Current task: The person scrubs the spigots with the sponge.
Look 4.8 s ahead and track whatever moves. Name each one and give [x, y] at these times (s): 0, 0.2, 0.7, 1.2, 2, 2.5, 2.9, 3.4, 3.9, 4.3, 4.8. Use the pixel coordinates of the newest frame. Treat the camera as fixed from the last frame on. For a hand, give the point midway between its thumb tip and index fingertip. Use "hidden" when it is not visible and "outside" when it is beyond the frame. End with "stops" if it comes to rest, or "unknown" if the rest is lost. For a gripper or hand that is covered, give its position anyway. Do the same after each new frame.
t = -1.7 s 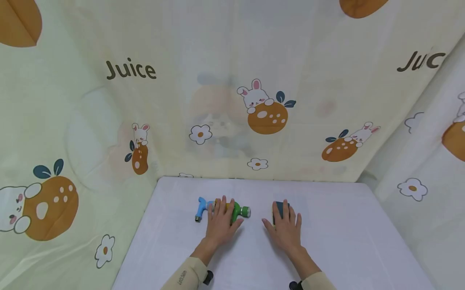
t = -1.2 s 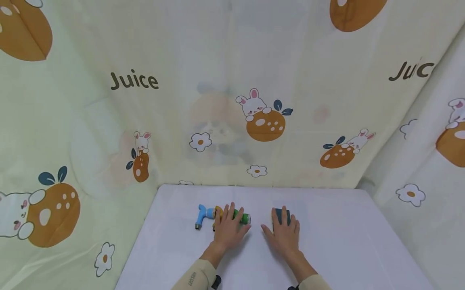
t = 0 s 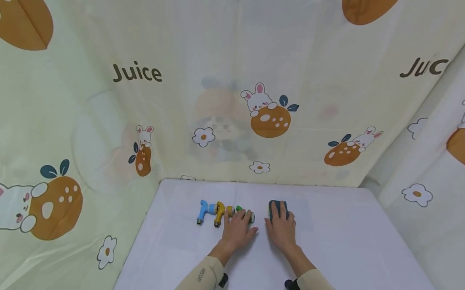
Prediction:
yellow and dark green sponge: [278, 211] [275, 208] [267, 207] [261, 207] [251, 215] [247, 216] [247, 216] [245, 215] [242, 214] [241, 212] [247, 216]
left hand: [260, 216] [259, 217] [263, 222] [257, 210] [250, 206] [250, 207] [251, 208] [250, 208] [250, 209] [250, 209] [252, 212]
right hand: [276, 208] [273, 206] [268, 207] [265, 206] [256, 210] [253, 207] [253, 207] [251, 206] [248, 204] [249, 201] [253, 201]

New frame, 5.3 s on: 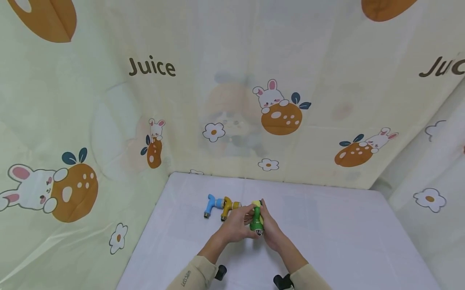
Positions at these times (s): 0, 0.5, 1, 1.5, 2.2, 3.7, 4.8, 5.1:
green spigot: [256, 221] [255, 214] [244, 203] [247, 208] [247, 214] [237, 200] [238, 202] [234, 200]
yellow and dark green sponge: [259, 212] [261, 214] [255, 213] [252, 210] [253, 215] [250, 214] [256, 217] [255, 213]
left hand: [266, 217] [263, 210] [254, 200] [256, 205] [258, 211] [246, 197] [247, 195] [241, 193]
right hand: [267, 200] [272, 201] [263, 202] [261, 198] [259, 201] [257, 203] [263, 207] [261, 206]

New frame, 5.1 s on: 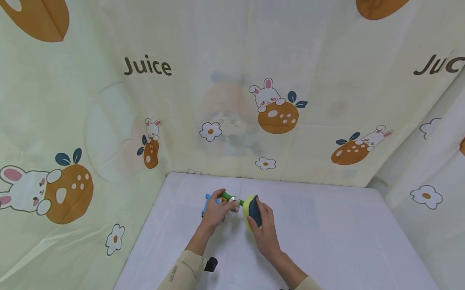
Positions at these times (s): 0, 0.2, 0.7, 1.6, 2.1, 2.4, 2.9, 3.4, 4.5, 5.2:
green spigot: [232, 200] [229, 198] [236, 202] [240, 215] [241, 217] [241, 217] [243, 216] [244, 212] [239, 202] [239, 201]
yellow and dark green sponge: [252, 212] [244, 212] [248, 207] [255, 210] [257, 208] [259, 207] [262, 207] [258, 207] [251, 215] [248, 212]
left hand: [239, 193] [240, 192] [249, 200] [251, 211] [251, 214] [251, 214] [251, 215] [254, 214] [250, 202] [250, 204]

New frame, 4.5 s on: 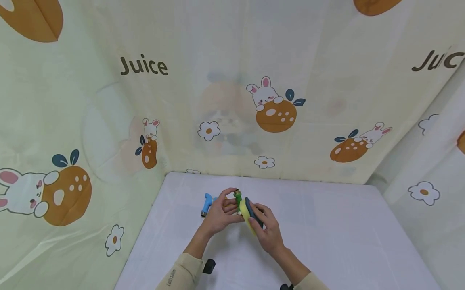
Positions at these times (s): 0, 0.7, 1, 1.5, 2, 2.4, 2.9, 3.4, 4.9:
green spigot: [238, 201] [238, 200] [239, 199] [241, 200] [244, 207] [244, 209] [246, 210] [246, 208] [237, 198]
yellow and dark green sponge: [250, 213] [247, 211] [248, 210] [249, 209] [250, 207] [249, 207] [250, 206] [251, 207] [259, 208]
left hand: [249, 201] [249, 203] [249, 203] [250, 202] [252, 204] [253, 205] [254, 206] [254, 205] [242, 192]
right hand: [257, 208] [255, 206] [256, 205] [257, 203] [259, 199] [258, 198] [258, 195] [259, 197] [268, 197]

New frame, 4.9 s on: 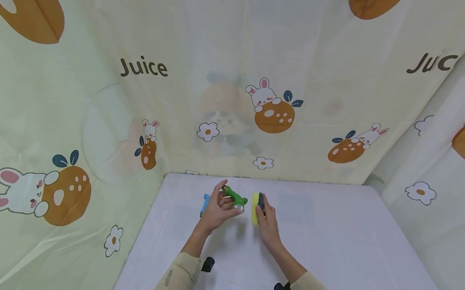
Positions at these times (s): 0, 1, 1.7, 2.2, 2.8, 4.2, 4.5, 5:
green spigot: [236, 198] [227, 204] [227, 210] [228, 213] [233, 217] [231, 205] [229, 202] [228, 201]
yellow and dark green sponge: [258, 208] [244, 207] [243, 208] [242, 209] [245, 205] [245, 210] [240, 211] [237, 211]
left hand: [241, 193] [243, 201] [244, 208] [246, 210] [248, 217] [241, 203] stops
right hand: [267, 197] [252, 201] [248, 206] [249, 207] [249, 205] [253, 205] [248, 208] [244, 208]

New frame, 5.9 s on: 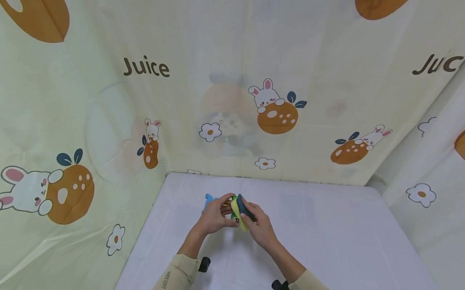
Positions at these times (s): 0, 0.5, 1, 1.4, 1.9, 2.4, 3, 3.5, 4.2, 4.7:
green spigot: [235, 211] [240, 218] [242, 217] [244, 217] [237, 206] [234, 203] [234, 206] [237, 208] [230, 207] [231, 217]
yellow and dark green sponge: [242, 210] [246, 208] [249, 207] [250, 207] [256, 208] [245, 212] [245, 211] [248, 213] [254, 210] [245, 210]
left hand: [245, 207] [249, 211] [250, 212] [253, 214] [245, 203] [242, 201] [242, 202] [245, 205] [238, 196] [246, 208]
right hand: [248, 204] [252, 201] [255, 199] [257, 199] [264, 201] [253, 206] [251, 204] [254, 207] [261, 203] [253, 205]

